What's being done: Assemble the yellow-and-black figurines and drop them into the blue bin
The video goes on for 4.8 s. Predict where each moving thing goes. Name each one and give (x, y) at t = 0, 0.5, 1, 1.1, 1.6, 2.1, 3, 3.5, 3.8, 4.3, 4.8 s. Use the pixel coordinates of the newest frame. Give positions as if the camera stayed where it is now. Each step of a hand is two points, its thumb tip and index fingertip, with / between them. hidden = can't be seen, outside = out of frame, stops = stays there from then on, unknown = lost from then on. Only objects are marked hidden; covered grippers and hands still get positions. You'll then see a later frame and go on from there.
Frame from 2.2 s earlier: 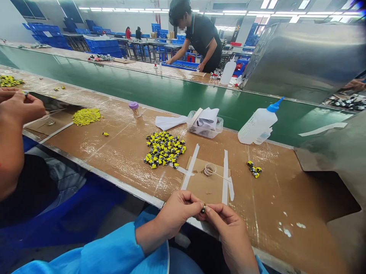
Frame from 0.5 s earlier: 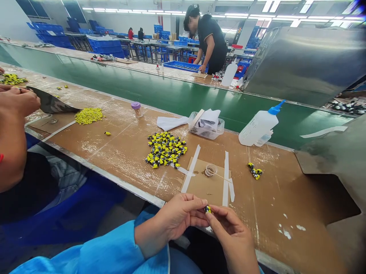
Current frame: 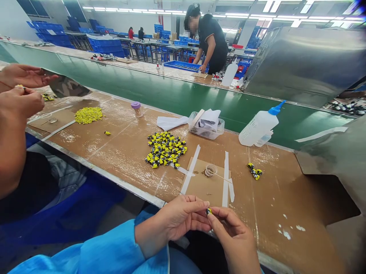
yellow-and-black figurine: (208, 212) (208, 213) (208, 215) (208, 215) (208, 216) (209, 216) (209, 217) (210, 217) (214, 218) (214, 215) (215, 215)
left hand: (209, 204)/(207, 210) (210, 208)/(208, 208) (209, 210)/(205, 206) (209, 209)/(205, 205) (208, 210)/(204, 205) (209, 211)/(205, 205) (210, 212)/(204, 207) (211, 212)/(205, 208) (216, 212)/(208, 207) (213, 202)/(209, 208) (215, 208)/(209, 205)
right hand: (211, 218)/(209, 212) (207, 220)/(207, 210) (209, 219)/(207, 211) (208, 220)/(207, 211) (209, 223)/(207, 212) (209, 224)/(208, 213) (209, 225)/(208, 213) (209, 224)/(208, 214) (211, 226)/(211, 215) (213, 224)/(214, 213) (212, 224)/(212, 214)

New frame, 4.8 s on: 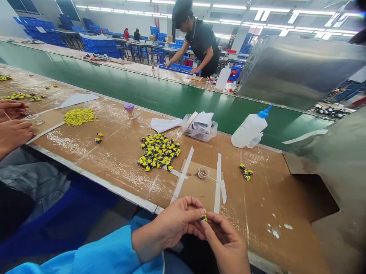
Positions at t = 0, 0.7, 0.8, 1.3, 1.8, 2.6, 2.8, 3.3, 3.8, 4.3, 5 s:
yellow-and-black figurine: (204, 218) (275, 196) stops
yellow-and-black figurine: (248, 177) (248, 177) (248, 177) (245, 185) (208, 214) (203, 210) stops
left hand: (206, 211)/(201, 208) (204, 200)/(199, 200) (205, 201)/(200, 201) (206, 205)/(201, 203) (211, 217)/(217, 213) (206, 208)/(205, 206) (205, 207)/(204, 205) (204, 208)/(204, 206) (205, 205)/(206, 204) (204, 206)/(207, 208) (203, 206)/(209, 209)
right hand: (203, 226)/(204, 216) (274, 197)/(275, 197) (270, 193)/(273, 190) (246, 187)/(244, 185) (210, 212)/(204, 214) (206, 218)/(204, 210) (206, 217)/(206, 210) (208, 218)/(208, 211) (209, 220)/(206, 213) stops

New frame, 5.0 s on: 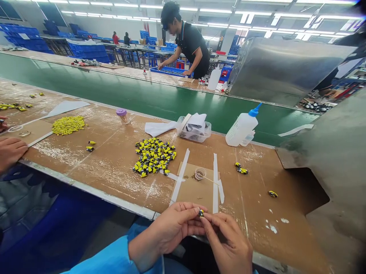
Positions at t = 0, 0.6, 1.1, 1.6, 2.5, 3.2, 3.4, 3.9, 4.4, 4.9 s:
left hand: (201, 209)/(208, 211) (202, 210)/(210, 214) (202, 214)/(202, 208) (204, 215)/(206, 207) (202, 213)/(202, 208) (198, 209)/(196, 208) (200, 211)/(198, 210) (196, 214)/(197, 217) (194, 214)/(196, 217) (194, 211)/(197, 217)
right hand: (207, 223)/(205, 217) (207, 223)/(204, 217) (210, 223)/(205, 217) (209, 222)/(203, 216) (206, 218)/(202, 209) (202, 218)/(200, 207) (204, 216)/(200, 206) (205, 221)/(200, 210) stops

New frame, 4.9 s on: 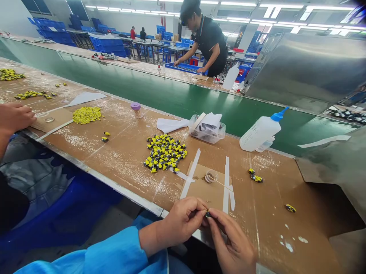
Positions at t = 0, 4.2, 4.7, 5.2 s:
yellow-and-black figurine: (207, 214) (207, 206) stops
right hand: (213, 223)/(211, 213) (206, 209)/(207, 204) (206, 209)/(208, 204) (207, 213)/(207, 211)

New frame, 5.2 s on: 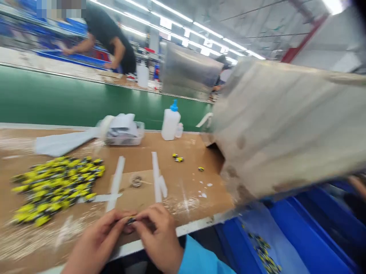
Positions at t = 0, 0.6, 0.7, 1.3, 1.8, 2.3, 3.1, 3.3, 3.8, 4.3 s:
yellow-and-black figurine: (131, 221) (119, 223) (119, 223) (120, 224) (117, 225) (124, 225) (146, 223) (134, 220) (130, 219) (130, 220)
right hand: (135, 225)/(134, 223) (151, 206)/(159, 196) (151, 199)/(161, 183) (148, 187)/(148, 184) (153, 180)/(154, 180) (153, 179)/(154, 181) (154, 180)/(153, 178) (149, 183)/(152, 176) (140, 222)/(139, 215) (142, 220)/(139, 217)

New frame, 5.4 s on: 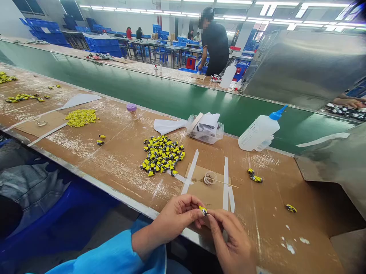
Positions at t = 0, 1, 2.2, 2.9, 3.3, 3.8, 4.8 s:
left hand: (207, 213)/(205, 212) (204, 212)/(203, 211) (203, 209)/(201, 206) (203, 214)/(199, 215) (200, 214)/(200, 218) (198, 209)/(203, 214) (204, 210)/(202, 214)

